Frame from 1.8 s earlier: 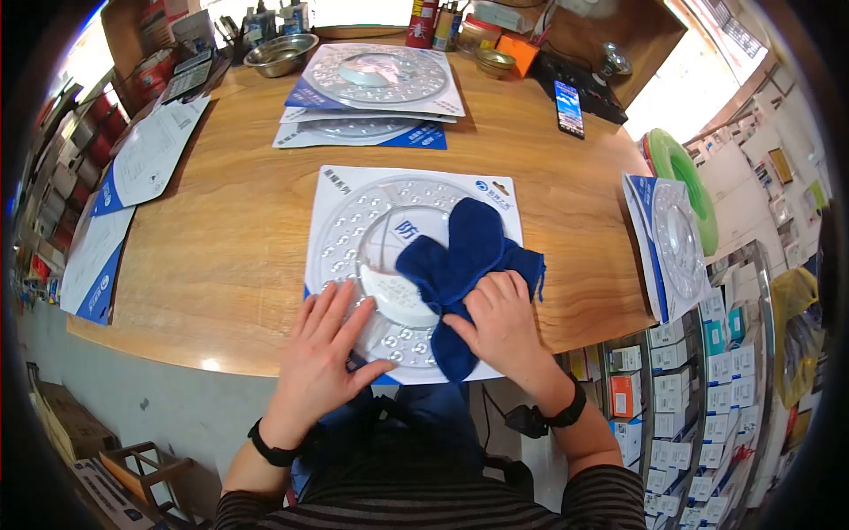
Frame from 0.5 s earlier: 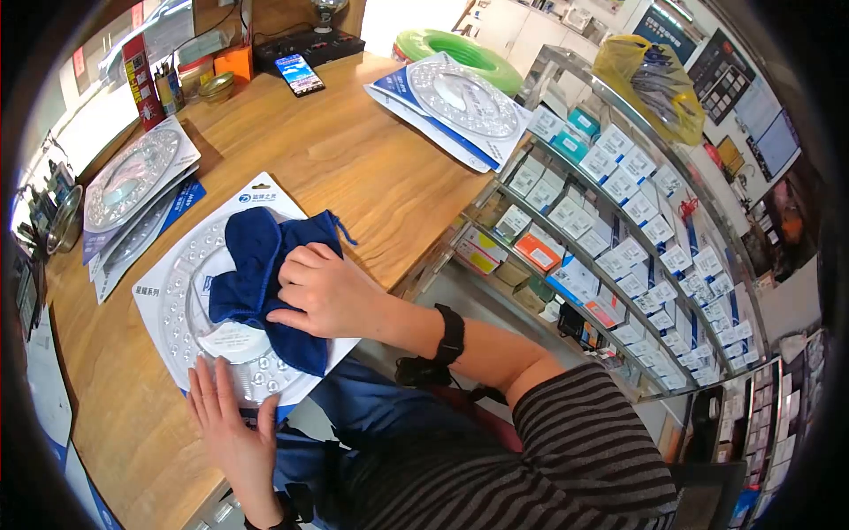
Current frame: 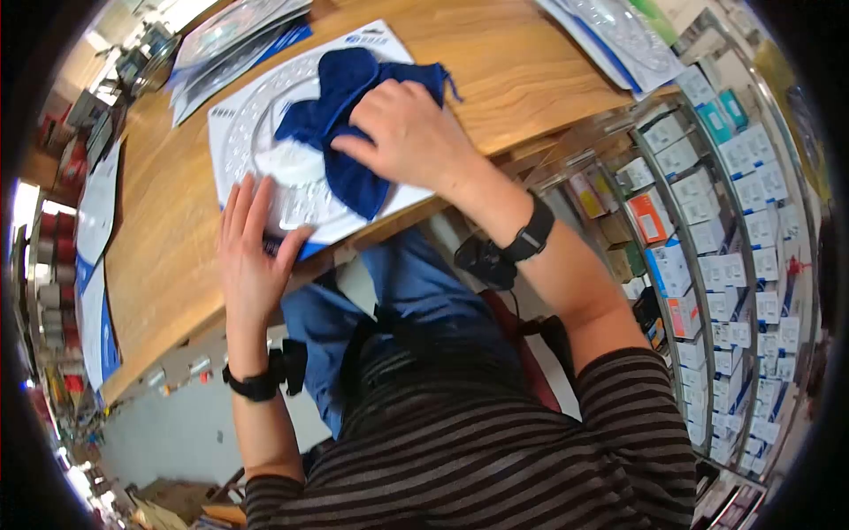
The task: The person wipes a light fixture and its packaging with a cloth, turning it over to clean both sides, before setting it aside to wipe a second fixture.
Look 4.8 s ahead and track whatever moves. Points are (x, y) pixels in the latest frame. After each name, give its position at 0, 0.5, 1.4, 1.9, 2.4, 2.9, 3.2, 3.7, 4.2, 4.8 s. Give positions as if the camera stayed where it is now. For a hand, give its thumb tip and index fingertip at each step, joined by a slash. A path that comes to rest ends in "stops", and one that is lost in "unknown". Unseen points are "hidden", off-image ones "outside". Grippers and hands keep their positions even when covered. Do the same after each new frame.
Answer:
blue cleaning cloth: (353, 117) (348, 114) (332, 117) (464, 29) (366, 98) (349, 96) (358, 109) (308, 111) (265, 141) (311, 133)
right hand: (342, 146)/(363, 127) (342, 146)/(364, 127) (343, 147)/(353, 131) outside (349, 118)/(360, 89) (336, 116)/(338, 99) (363, 123)/(353, 106) (294, 108)/(306, 98) (281, 154)/(270, 145) (345, 176)/(327, 147)

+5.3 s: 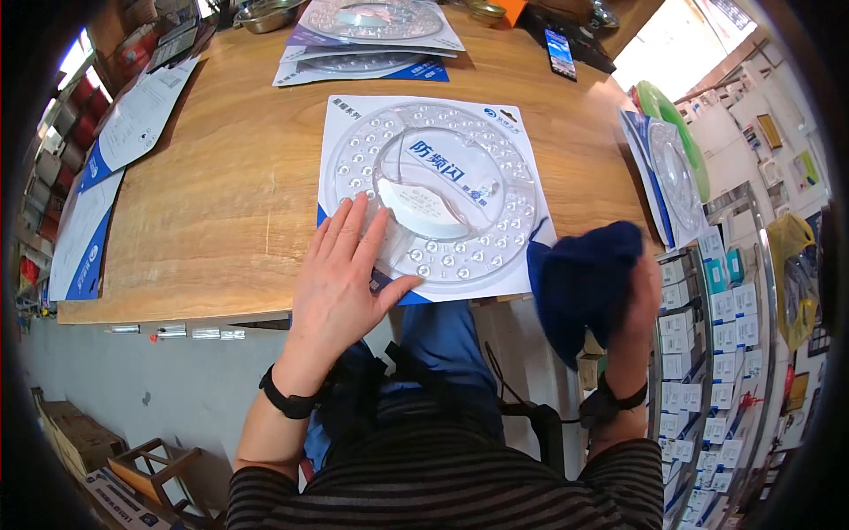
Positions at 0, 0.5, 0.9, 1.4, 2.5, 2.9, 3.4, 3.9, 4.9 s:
blue cleaning cloth: (584, 281) (469, 269) (491, 278) (493, 326) (103, 333) (419, 235) (372, 199) (365, 238) (370, 244)
right hand: (616, 255)/(602, 233) (417, 234)/(423, 209) (458, 245)/(468, 220) (507, 335)/(492, 316) (483, 270)/(490, 260) (491, 269)/(498, 256) (488, 282)/(495, 253) stops

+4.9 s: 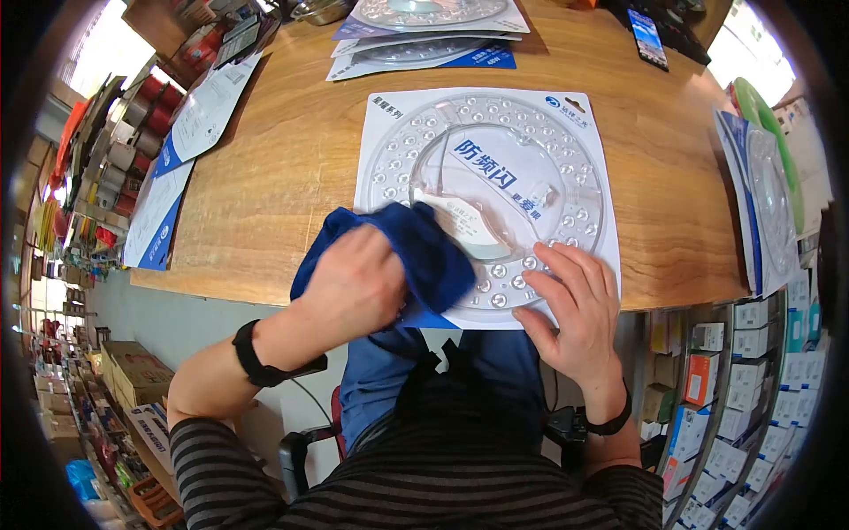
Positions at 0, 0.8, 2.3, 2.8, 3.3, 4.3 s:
blue cleaning cloth: (398, 254) (374, 197) (369, 222) (362, 229) (468, 313) (674, 364)
left hand: (396, 280)/(422, 241) (393, 183)/(400, 174) (377, 245)/(377, 239) (416, 292)/(415, 287) (338, 348)/(425, 156) (464, 359)/(500, 316)
right hand: (522, 309)/(532, 277) (521, 309)/(532, 279) (521, 315)/(532, 284) (520, 315)/(530, 283) (550, 310)/(552, 271) (584, 394)/(591, 360)

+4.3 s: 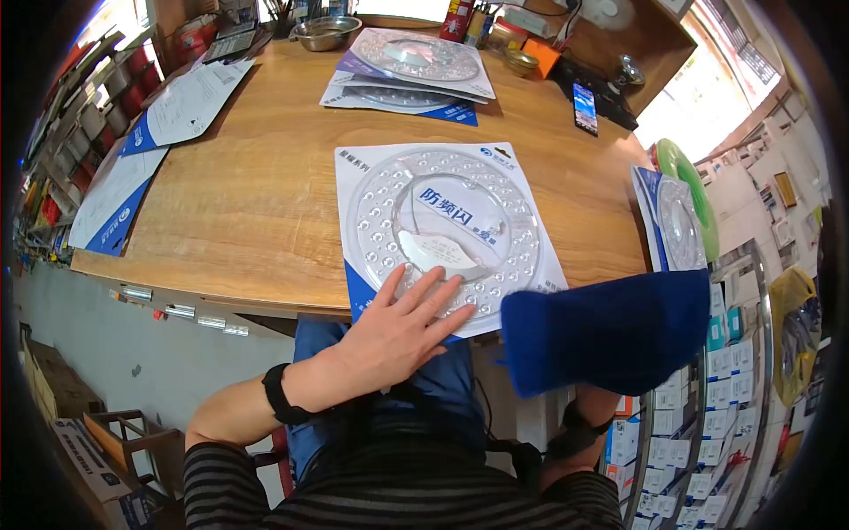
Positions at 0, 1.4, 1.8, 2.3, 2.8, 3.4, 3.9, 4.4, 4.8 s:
blue cleaning cloth: (608, 333) (408, 164) (524, 205) (484, 353) (467, 346) (462, 348) (541, 349) (584, 316) (528, 252)
left hand: (437, 351)/(472, 307) (431, 351)/(445, 276) (431, 350)/(446, 274) (424, 348)/(450, 272) (337, 323)/(328, 240) (332, 324)/(329, 242) (328, 318)/(334, 247) (337, 315)/(352, 249) (340, 308)/(350, 251)
right hand: (540, 369)/(543, 339) (391, 197)/(406, 194) (530, 224)/(533, 223) (473, 376)/(492, 369) (460, 366)/(478, 359) (452, 359)/(445, 351) (567, 336)/(574, 332) (605, 317)/(609, 293) (497, 267)/(509, 275)

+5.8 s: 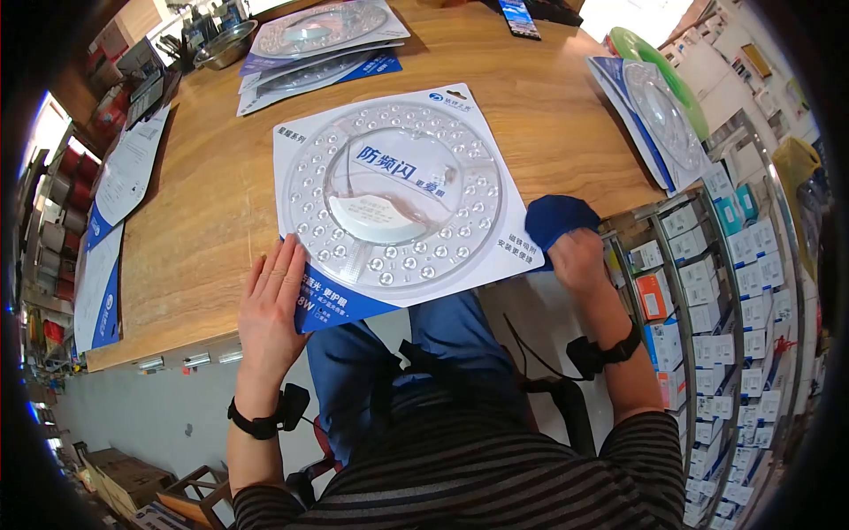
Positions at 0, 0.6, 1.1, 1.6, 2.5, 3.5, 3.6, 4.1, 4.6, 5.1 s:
blue cleaning cloth: (560, 220) (577, 222) (554, 203) (502, 184) (422, 209) (544, 184) (547, 186) (540, 186) (540, 140) (456, 178)
ring LED light in white and blue blister pack: (394, 192) (377, 209) (381, 195) (380, 188) (393, 180) (389, 185) (389, 185) (390, 184) (369, 205) (349, 212)
left hand: (314, 302)/(299, 245) (338, 306)/(356, 271) (336, 297)/(324, 243) (341, 303)/(330, 251) (341, 304)/(330, 249) (292, 296)/(299, 250) (277, 296)/(288, 248) (457, 286)/(443, 220) (399, 301)/(382, 230) unknown
right hand: (543, 252)/(551, 255) (598, 197)/(591, 179) (566, 210)/(556, 187) (482, 188)/(490, 187) (389, 274)/(391, 255) (512, 175)/(516, 157) (512, 176)/(516, 155) (514, 170)/(517, 152) (519, 89)/(518, 73) (409, 164)/(403, 158)

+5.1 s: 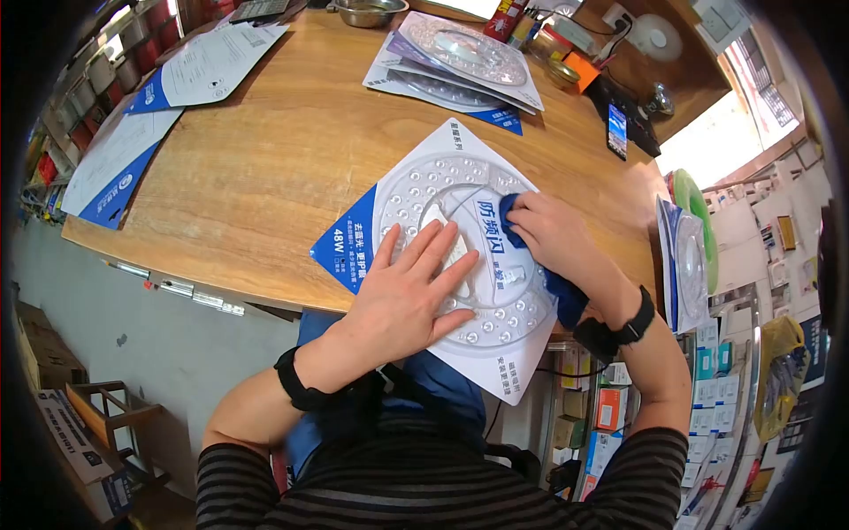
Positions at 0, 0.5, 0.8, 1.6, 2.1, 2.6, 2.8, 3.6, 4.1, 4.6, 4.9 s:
blue cleaning cloth: (547, 262) (526, 253) (527, 253) (553, 220) (579, 302) (473, 392) (565, 298) (480, 299) (444, 248) (517, 332) (542, 407)
ring LED light in white and blue blister pack: (467, 250) (460, 250) (463, 247) (470, 246) (471, 253) (474, 250) (471, 243) (470, 234) (469, 231) (478, 243) (478, 243)
right hand: (515, 231)/(511, 222) (486, 207)/(486, 196) (492, 213)/(492, 204) (530, 183)/(527, 176) (568, 318)/(568, 315) (483, 403)/(484, 390) (563, 233)/(563, 216) (422, 355)/(413, 337) (354, 273)/(345, 256) (484, 391)/(465, 373) (540, 404)/(541, 396)

